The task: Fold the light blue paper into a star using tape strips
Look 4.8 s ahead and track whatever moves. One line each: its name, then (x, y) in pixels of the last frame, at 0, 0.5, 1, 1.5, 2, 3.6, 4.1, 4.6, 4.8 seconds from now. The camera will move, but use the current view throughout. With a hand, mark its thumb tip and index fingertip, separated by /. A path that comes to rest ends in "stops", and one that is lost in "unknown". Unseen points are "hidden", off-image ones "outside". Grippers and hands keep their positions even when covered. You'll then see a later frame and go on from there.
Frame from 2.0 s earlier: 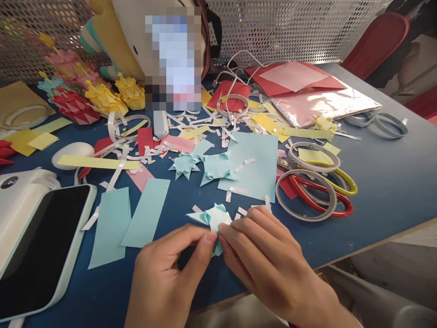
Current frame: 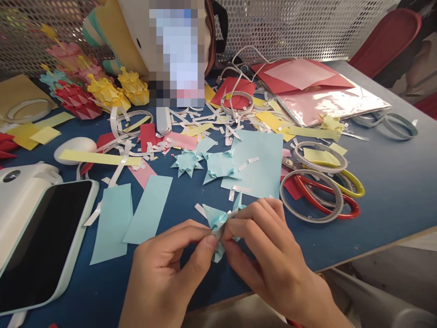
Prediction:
light blue four-pointed origami piece: (223, 226) (224, 233) (225, 235) (225, 230) (232, 234) (218, 273) (215, 265) (209, 246) (206, 240)
left hand: (213, 234)/(216, 263) (215, 231)/(214, 263) (222, 226)/(219, 249) (210, 225)/(202, 255) (216, 226)/(203, 252) unknown
right hand: (232, 229)/(226, 245) (236, 235)/(228, 248) (247, 236)/(228, 255) (292, 226)/(295, 250) (261, 225)/(277, 225) (239, 250)/(257, 240) (240, 238)/(260, 221) (223, 164)/(228, 153) (219, 170)/(222, 154)

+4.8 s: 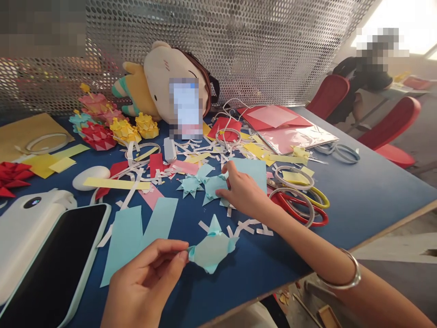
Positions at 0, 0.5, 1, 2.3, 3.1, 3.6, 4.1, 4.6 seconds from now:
light blue four-pointed origami piece: (212, 250) (210, 245) (220, 234) (222, 226) (217, 224) stops
light blue four-pointed origami piece: (217, 187) (255, 186) (247, 220) (243, 244) (230, 223) stops
left hand: (186, 249)/(182, 248) (192, 242)/(185, 252) (202, 229)/(202, 236) (204, 225)/(211, 227) (208, 219)/(203, 220) (207, 223)/(202, 220) stops
right hand: (218, 190)/(221, 177) (266, 182)/(263, 171) (253, 219)/(259, 209) (251, 229)/(247, 213) (225, 224)/(223, 234) (223, 226)/(217, 227) (225, 227)/(229, 204) (225, 227)/(225, 201)

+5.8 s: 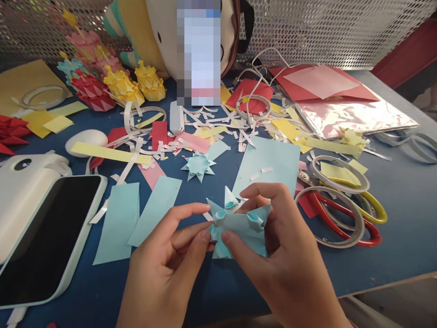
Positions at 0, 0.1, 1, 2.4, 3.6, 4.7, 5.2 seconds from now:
light blue four-pointed origami piece: (225, 226) (225, 226) (225, 229) (227, 230) (226, 227) (226, 231) (227, 235)
light blue four-pointed origami piece: (239, 232) (239, 232) (238, 235) (238, 235) (232, 237) (228, 245) (225, 244)
left hand: (210, 226)/(207, 213) (212, 224)/(208, 212) (212, 222)/(201, 204) (216, 225)/(205, 205) (211, 230)/(191, 205) (209, 240)/(203, 245) (213, 236)/(199, 234)
right hand: (232, 228)/(241, 200) (232, 228)/(239, 201) (232, 233)/(239, 201) (229, 226)/(243, 210) (226, 234)/(249, 215) (245, 231)/(269, 226) (241, 230)/(263, 227)

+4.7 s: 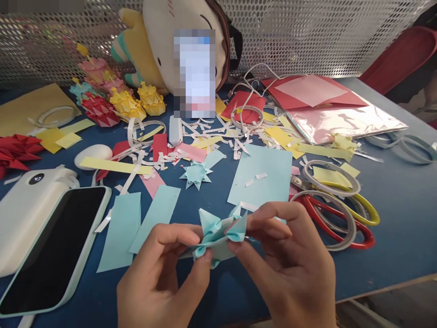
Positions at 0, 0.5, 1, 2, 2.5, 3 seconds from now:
light blue four-pointed origami piece: (218, 235) (219, 239) (221, 244) (219, 248) (216, 250) (219, 247)
left hand: (203, 245)/(197, 248) (207, 241)/(194, 239) (206, 237)/(199, 232) (212, 238)/(207, 229) unknown
right hand: (236, 235)/(254, 228) (233, 234)/(250, 230) (227, 239)/(242, 228) (227, 235)/(238, 222) (227, 239)/(241, 224) (238, 245)/(237, 244)

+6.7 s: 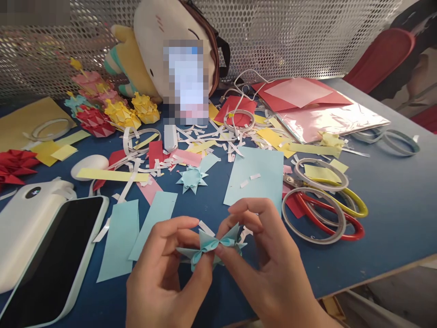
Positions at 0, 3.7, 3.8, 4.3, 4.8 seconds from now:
light blue four-pointed origami piece: (214, 246) (220, 261) (220, 262) (221, 265) (222, 266)
light blue four-pointed origami piece: (213, 249) (221, 263) stops
right hand: (228, 242)/(231, 218) (225, 244)/(218, 241) (224, 244)/(218, 238) (225, 237)/(225, 219) (228, 243)/(225, 217)

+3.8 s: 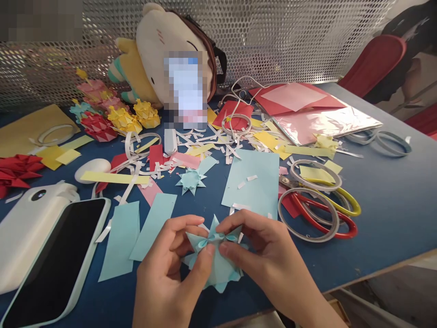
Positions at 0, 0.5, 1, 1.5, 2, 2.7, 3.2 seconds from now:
light blue four-pointed origami piece: (217, 259) (219, 260) (220, 261) (219, 252) (215, 248) stops
left hand: (211, 238)/(203, 227) (218, 241)/(204, 225) (223, 245)/(207, 223) (205, 256)/(215, 252) (205, 291)/(223, 271) (214, 285)/(223, 254) (229, 293)/(231, 251)
right hand: (221, 241)/(215, 235) (221, 234)/(222, 218) (225, 241)/(221, 216) (251, 248)/(228, 257) (234, 260)/(226, 269) (231, 253)/(216, 231) (228, 263)/(215, 243)

